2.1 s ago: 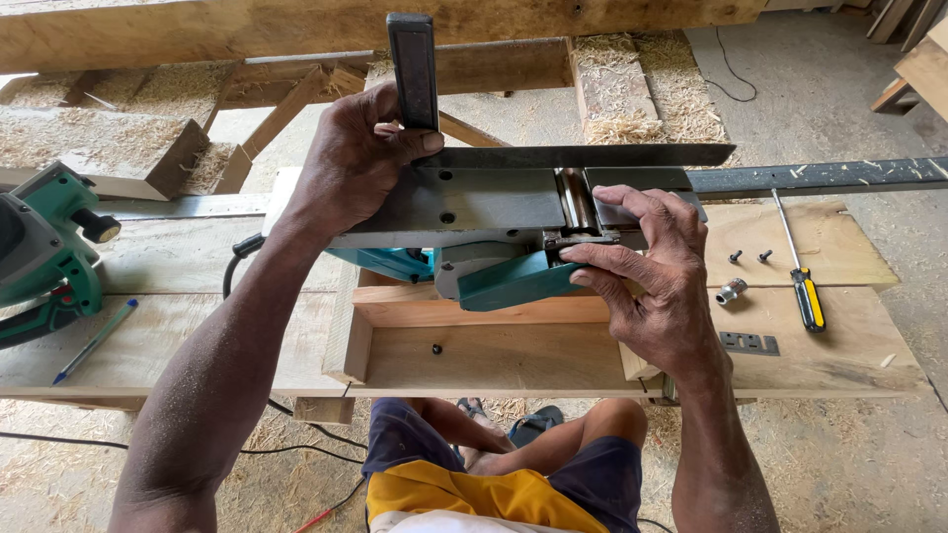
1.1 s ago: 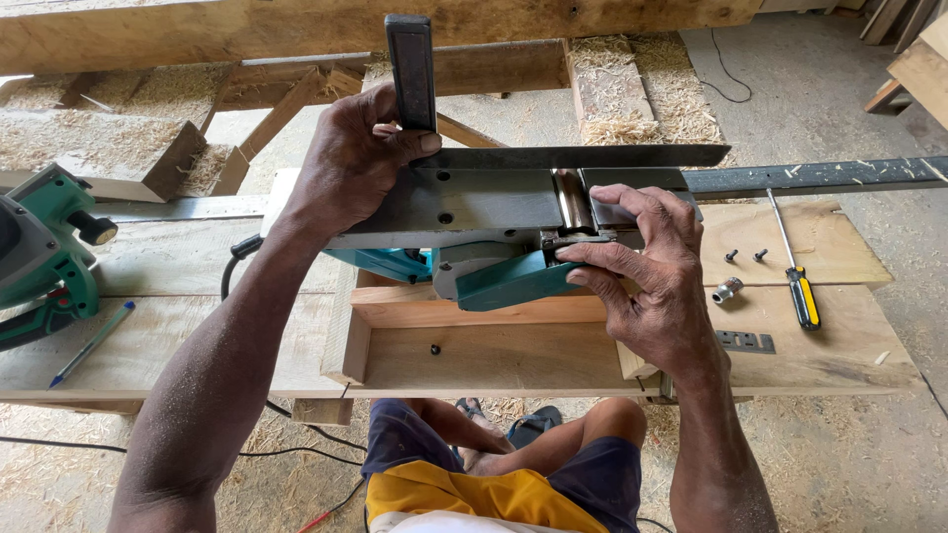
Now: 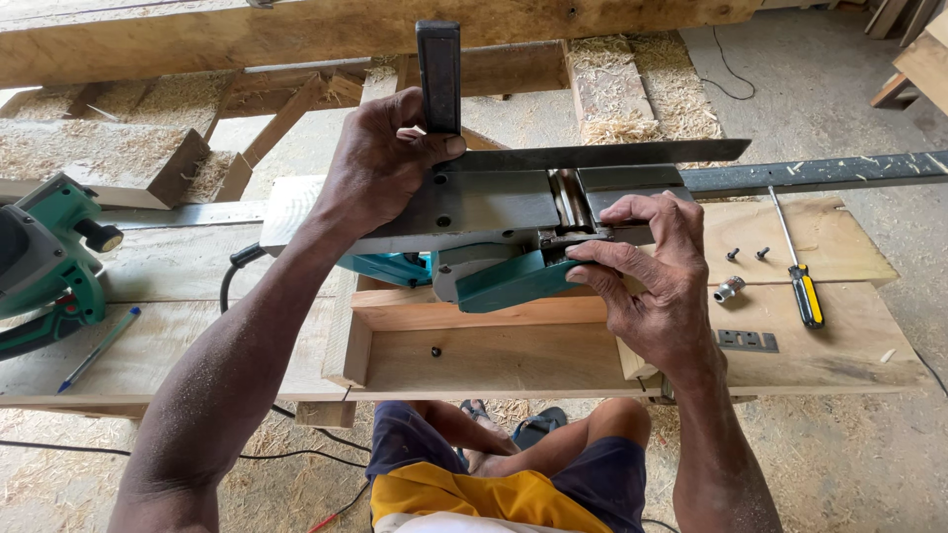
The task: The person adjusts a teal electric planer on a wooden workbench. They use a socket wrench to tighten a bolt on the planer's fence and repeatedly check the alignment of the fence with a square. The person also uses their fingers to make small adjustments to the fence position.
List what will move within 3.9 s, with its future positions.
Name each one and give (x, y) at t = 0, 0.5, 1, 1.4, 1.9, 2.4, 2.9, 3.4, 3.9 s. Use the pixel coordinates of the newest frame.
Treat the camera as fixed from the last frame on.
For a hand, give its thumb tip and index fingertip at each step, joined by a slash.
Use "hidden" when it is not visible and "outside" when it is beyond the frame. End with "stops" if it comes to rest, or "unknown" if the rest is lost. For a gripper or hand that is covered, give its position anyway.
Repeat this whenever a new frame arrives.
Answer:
right hand: (566, 278)/(573, 250) (568, 278)/(581, 249) (569, 276)/(576, 247) (594, 256)/(596, 237) (622, 154)/(614, 146) (624, 150)/(617, 144) stops

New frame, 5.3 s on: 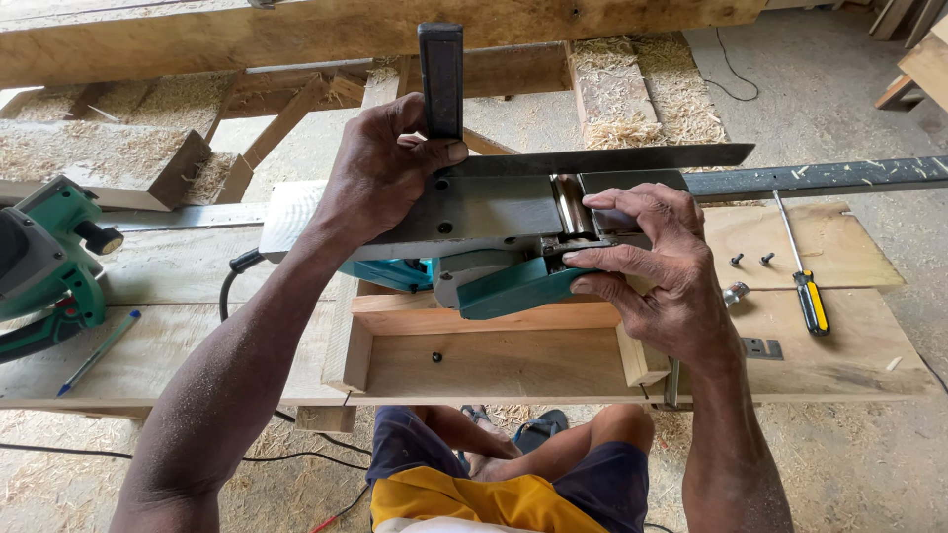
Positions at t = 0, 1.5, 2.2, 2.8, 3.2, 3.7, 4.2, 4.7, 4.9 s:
black metal try square: (533, 161) (546, 207) stops
left hand: (464, 154)/(453, 145) (464, 201)/(460, 188) (464, 196)/(460, 184) (464, 193)/(462, 177) (468, 196)/(462, 187) (468, 204)/(456, 194) stops
right hand: (573, 293)/(571, 261) (572, 286)/(575, 258) (572, 282)/(575, 254) (573, 282)/(574, 253) (653, 209)/(661, 180) (642, 207)/(636, 190) stops

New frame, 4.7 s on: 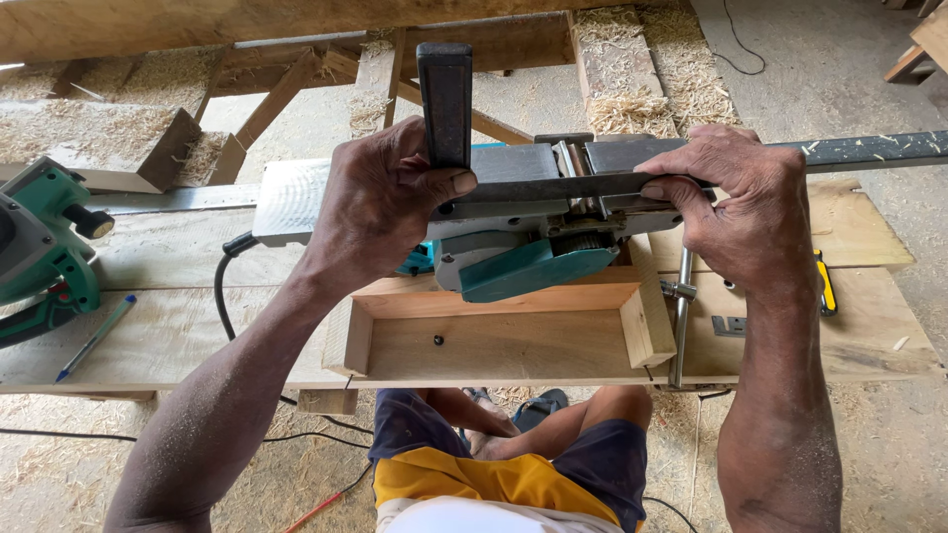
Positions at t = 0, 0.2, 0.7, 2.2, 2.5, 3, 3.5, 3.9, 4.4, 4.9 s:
black metal try square: (548, 188) (549, 188) (546, 183) (829, 261) (813, 229) stops
steel T-handle socket wrench: (683, 292) (683, 292) (683, 292) (683, 292) (684, 295) (738, 254) outside (584, 76) (563, 100) (597, 140)
left hand: (469, 184)/(460, 175) (469, 184)/(459, 173) (463, 167)/(454, 154) (529, 254)/(532, 231) (547, 297)/(562, 262) (562, 342)/(603, 287) (557, 416)/(607, 348) (589, 425)/(639, 361) (628, 447)/(670, 377) (641, 473)/(679, 401)
right hand: (650, 182)/(646, 165) (647, 181)/(644, 166) (640, 162)/(630, 153) (858, 324)/(881, 316) (687, 313)/(701, 310) (783, 300)/(783, 289) (797, 222)/(791, 219) (679, 287)/(670, 247) (713, 294)/(674, 250) (741, 320)/(681, 288)

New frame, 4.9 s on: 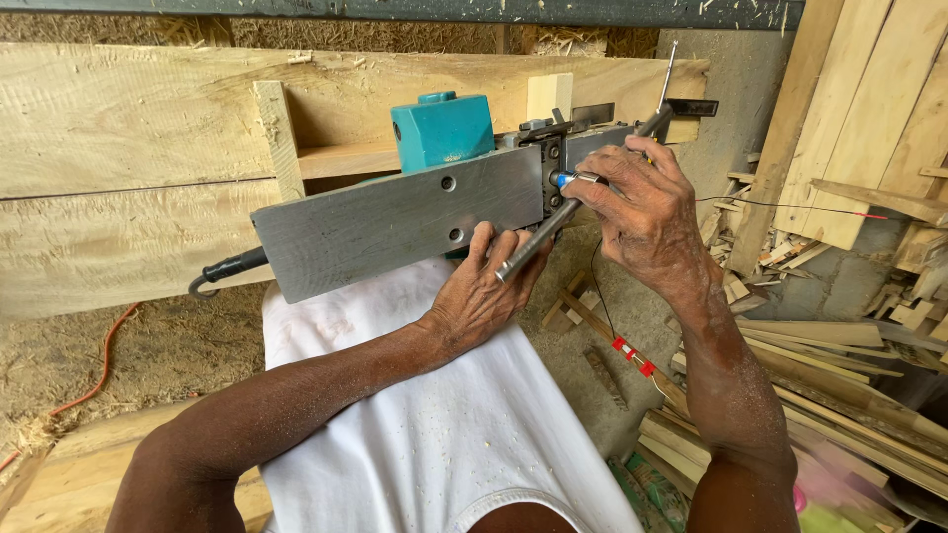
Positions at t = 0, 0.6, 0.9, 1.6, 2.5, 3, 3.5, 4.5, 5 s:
steel T-handle socket wrench: (582, 188) (594, 178) (594, 181) (597, 177) (578, 206) (589, 203) (568, 198) (576, 196) (591, 169)
left hand: (510, 277)/(541, 237) (515, 277)/(546, 232) (515, 190)/(526, 163) (564, 133)/(567, 111) (589, 181)/(570, 166) (510, 175)/(538, 146) (516, 174)/(535, 146) (511, 173)/(526, 152) (508, 163)/(526, 146)
right hand: (595, 202)/(571, 187) (588, 190)/(595, 167) (566, 180)/(575, 171) (537, 204)/(533, 184) (532, 229)/(528, 224) (553, 226)/(563, 210) (556, 236)/(542, 197) (530, 220)/(545, 196) (550, 200)/(556, 169)

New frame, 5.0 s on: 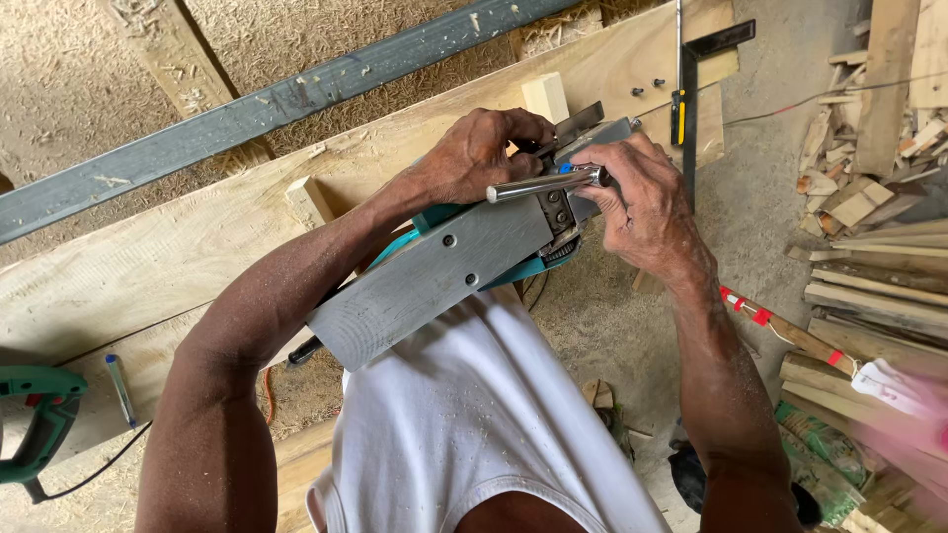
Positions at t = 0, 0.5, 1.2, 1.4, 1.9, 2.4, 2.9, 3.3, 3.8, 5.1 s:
steel T-handle socket wrench: (590, 176) (569, 181) (479, 127) (480, 135) (559, 171) (573, 182) (578, 171) (592, 228) (586, 218) (592, 224)
left hand: (530, 167)/(546, 143) (529, 170)/(544, 148) (464, 108)/(482, 76) (469, 106)/(478, 109) (556, 137)/(560, 115) (580, 133)/(564, 150) (577, 136)/(575, 126) (535, 163)/(560, 123) (541, 165)/(569, 120) (540, 164)/(573, 118)
right hand: (582, 191)/(578, 160) (575, 193)/(562, 162) (481, 153)/(492, 142) (474, 162)/(499, 152) (551, 183)/(560, 184) (549, 183)/(567, 197) (558, 177)/(570, 194) (586, 238)/(584, 220) (611, 238)/(569, 229) (587, 233)/(592, 217)

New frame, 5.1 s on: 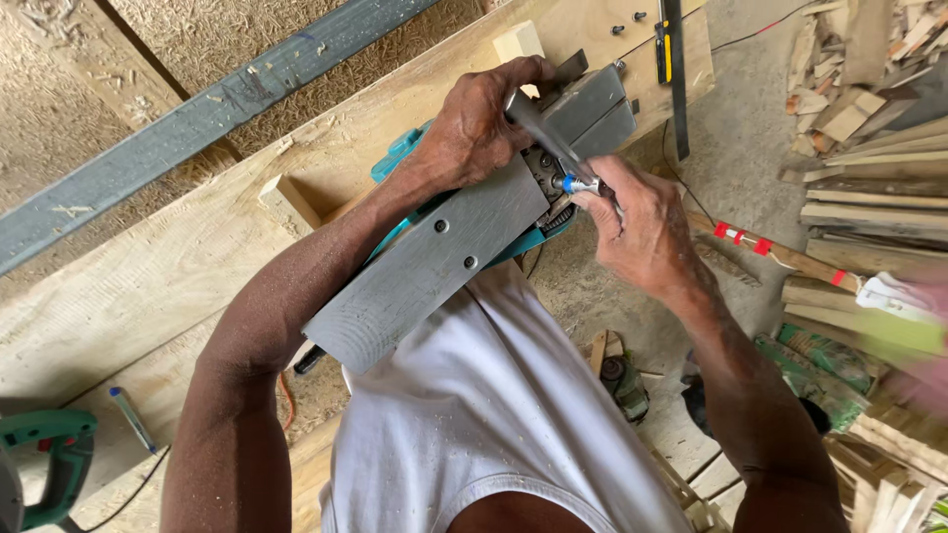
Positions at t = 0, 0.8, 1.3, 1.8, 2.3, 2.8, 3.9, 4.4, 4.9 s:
steel T-handle socket wrench: (587, 181) (603, 176) (591, 193) (584, 191) (576, 192) (576, 192) (587, 126) (544, 123) (489, 117)
left hand: (524, 125)/(553, 70) (537, 126)/(558, 68) (540, 132)/(560, 73) (520, 175)/(540, 125) (534, 180)/(516, 160) (541, 168)/(522, 111) (495, 112)/(498, 93) (482, 120)/(492, 102) (452, 114)/(452, 82)
right hand: (583, 192)/(586, 174) (622, 198)/(590, 207) (614, 190)/(577, 192) (567, 200)/(573, 160) (551, 196)/(572, 187) (558, 200)/(574, 185) (582, 140)/(586, 123) (541, 135)/(538, 115) (479, 141)/(491, 109)

